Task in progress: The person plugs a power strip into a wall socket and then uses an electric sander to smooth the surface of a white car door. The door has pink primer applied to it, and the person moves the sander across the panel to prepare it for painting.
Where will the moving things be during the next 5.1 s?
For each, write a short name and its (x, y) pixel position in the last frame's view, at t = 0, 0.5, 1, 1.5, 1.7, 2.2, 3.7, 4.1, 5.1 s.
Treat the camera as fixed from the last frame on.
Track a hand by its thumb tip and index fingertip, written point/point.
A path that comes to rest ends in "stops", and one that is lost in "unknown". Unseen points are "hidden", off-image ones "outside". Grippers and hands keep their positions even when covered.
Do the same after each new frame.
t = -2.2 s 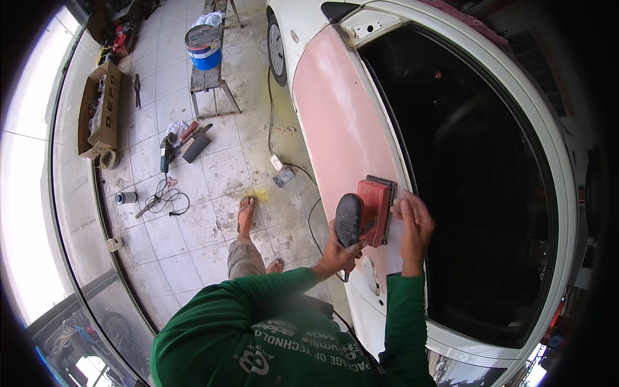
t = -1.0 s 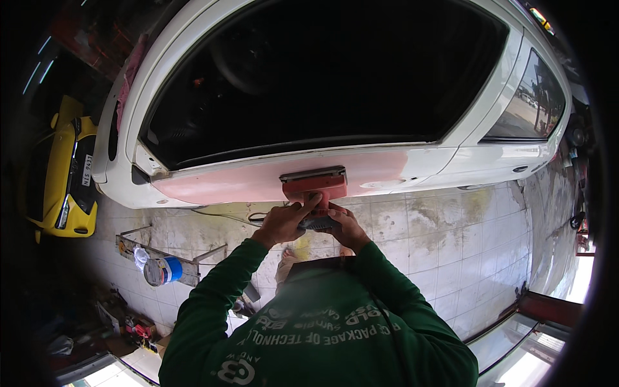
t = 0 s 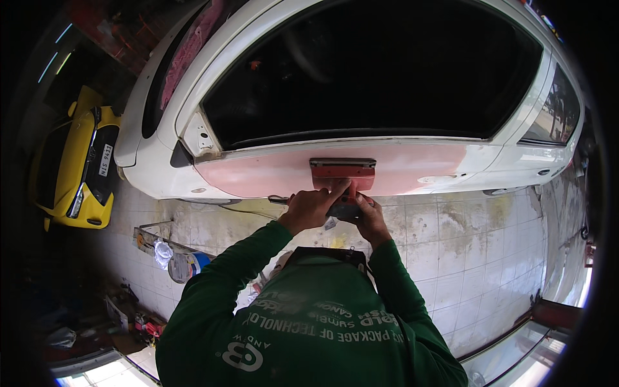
red electric sander: (343, 184) (345, 182) (433, 183) (404, 187) (368, 187) (271, 192) (434, 182) (427, 184) (285, 190)
left hand: (327, 209)/(347, 178) (327, 209)/(343, 177) (414, 208)/(437, 177) (389, 210)/(410, 184) (352, 211)/(371, 184) (258, 214)/(267, 188) (421, 209)/(442, 180) (412, 210)/(432, 179) (276, 214)/(282, 186)
right hand: (360, 196)/(348, 192) (358, 194)/(352, 190) (450, 196)/(443, 195) (432, 204)/(407, 188) (392, 206)/(371, 191) (279, 208)/(274, 203) (456, 203)/(443, 196) (452, 204)/(442, 196) (292, 207)/(289, 198)

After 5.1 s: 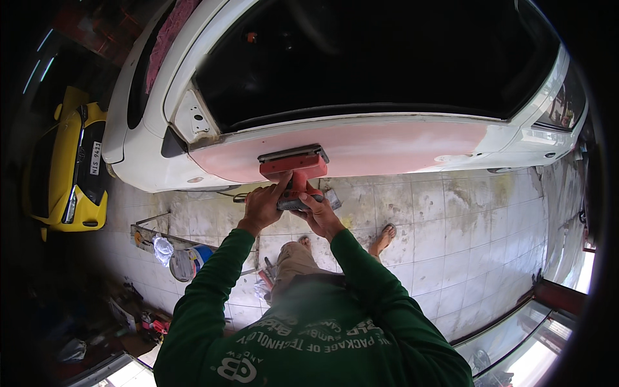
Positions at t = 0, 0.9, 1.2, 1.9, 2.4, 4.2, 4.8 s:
red electric sander: (295, 174) (471, 160) (449, 162) (296, 167) (317, 163) (474, 159) (407, 158)
left hand: (286, 201)/(292, 170) (457, 195)/(475, 155) (433, 196)/(454, 156) (279, 206)/(288, 163) (306, 196)/(312, 154) (453, 192)/(453, 180) (373, 189)/(386, 160)
right hand: (305, 193)/(299, 183) (468, 190)/(470, 174) (438, 188)/(448, 175) (295, 199)/(308, 185) (324, 184)/(332, 177) (470, 178)/(472, 173) (398, 182)/(407, 177)

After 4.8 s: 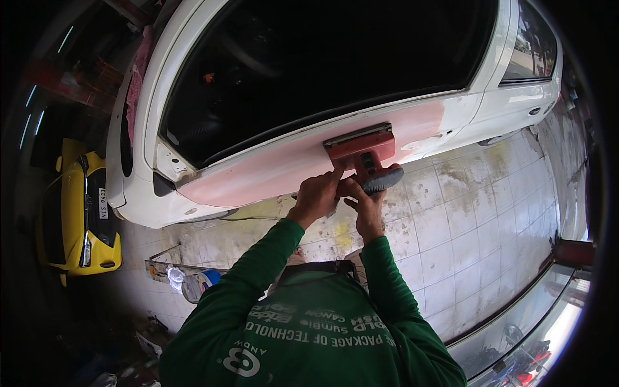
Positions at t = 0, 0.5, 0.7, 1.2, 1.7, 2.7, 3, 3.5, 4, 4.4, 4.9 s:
red electric sander: (364, 157) (262, 191) (264, 188) (363, 161) (427, 142) (239, 192) (215, 203) (264, 190) (366, 161) (379, 158) (268, 191)
left hand: (337, 193)/(343, 164) (245, 217)/(242, 210) (247, 215)/(245, 209) (339, 195)/(341, 184) (406, 171)/(408, 164) (222, 219)/(221, 212) (199, 226)/(199, 220) (245, 215)/(243, 211) (342, 194)/(342, 190) (358, 189)/(356, 186) (251, 214)/(252, 212)
right hand: (356, 182)/(371, 174) (262, 211)/(263, 209) (265, 208)/(267, 205) (385, 174)/(380, 169) (460, 155)/(456, 146) (250, 218)/(245, 204) (221, 227)/(219, 215) (276, 220)/(271, 201) (393, 189)/(376, 170) (417, 175)/(392, 167) (284, 211)/(277, 198)

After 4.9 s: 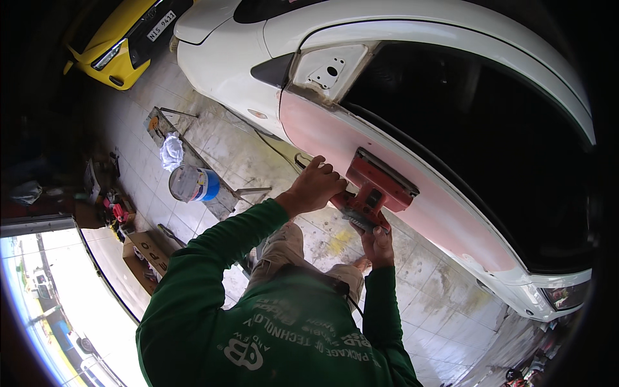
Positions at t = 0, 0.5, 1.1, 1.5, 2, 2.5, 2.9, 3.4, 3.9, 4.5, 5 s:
red electric sander: (373, 190) (308, 150) (330, 168) (393, 211) (464, 259) (449, 242) (445, 232) (480, 267) (444, 233) (436, 228) (478, 264)
left hand: (333, 189)/(336, 188) (270, 151)/(276, 149) (293, 169)/(296, 167) (359, 214)/(358, 212) (430, 274)/(441, 265) (409, 246)/(427, 236) (402, 236)/(421, 226) (447, 275)/(463, 266) (399, 239)/(415, 228) (392, 235)/(407, 223) (443, 274)/(460, 262)
right hand: (380, 230)/(368, 199) (302, 183)/(305, 161) (322, 204)/(327, 177) (403, 242)/(397, 222) (476, 284)/(466, 270) (464, 265)/(448, 255) (462, 255)/(444, 247) (490, 287)/(479, 277) (457, 255)/(441, 247) (452, 249)/(439, 240) (490, 284)/(480, 271)

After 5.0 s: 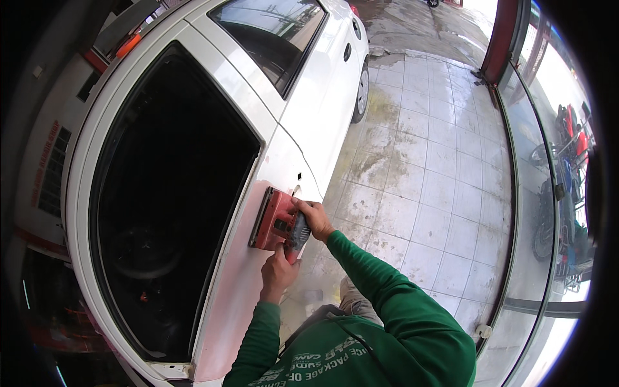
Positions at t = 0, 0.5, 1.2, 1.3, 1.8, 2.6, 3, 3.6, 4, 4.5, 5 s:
red electric sander: (280, 223) (265, 276) (252, 303) (255, 290) (273, 255) (245, 302) (264, 272) (265, 285) (253, 314) (251, 312) (260, 281)
left hand: (299, 261)/(284, 245) (280, 310)/(268, 301) (264, 328)/(262, 328) (270, 314)/(267, 316) (292, 277)/(267, 269) (262, 294)/(256, 309) (278, 285)/(274, 273) (274, 303)/(269, 287) (261, 335)/(261, 325) (254, 338)/(264, 346) (261, 294)/(268, 316)
right hand: (293, 199)/(290, 211) (284, 256)/(280, 263) (261, 304)/(260, 293) (267, 288)/(266, 279) (289, 242)/(284, 236) (220, 225)/(222, 214) (217, 239)/(222, 229) (214, 235)/(221, 228) (215, 234)/(225, 227) (217, 240)/(228, 230) (215, 244)/(218, 238)

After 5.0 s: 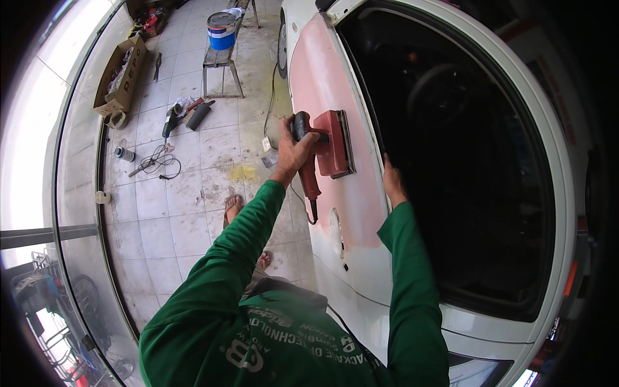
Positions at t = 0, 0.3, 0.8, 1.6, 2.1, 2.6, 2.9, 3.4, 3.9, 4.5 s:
red electric sander: (323, 147) (338, 216) (322, 156) (303, 62) (294, 41) (297, 39) (294, 41) (300, 48) (299, 52) (299, 57)
left hand: (315, 135)/(295, 118) (335, 221)/(309, 184) (321, 148)/(294, 122) (299, 54)/(282, 49) (289, 28)/(278, 31) (292, 30)/(279, 27) (288, 30)/(277, 31) (295, 40)/(281, 37) (295, 44)/(280, 41) (293, 51)/(280, 48)
right hand: (386, 153)/(387, 160) (383, 148)/(377, 162) (393, 143)/(382, 156) (363, 71)/(367, 87) (362, 74)/(364, 90) (363, 74)/(363, 91) (360, 71)/(360, 89) (361, 72)/(362, 90) (361, 74)/(364, 91) (358, 68)/(360, 87)

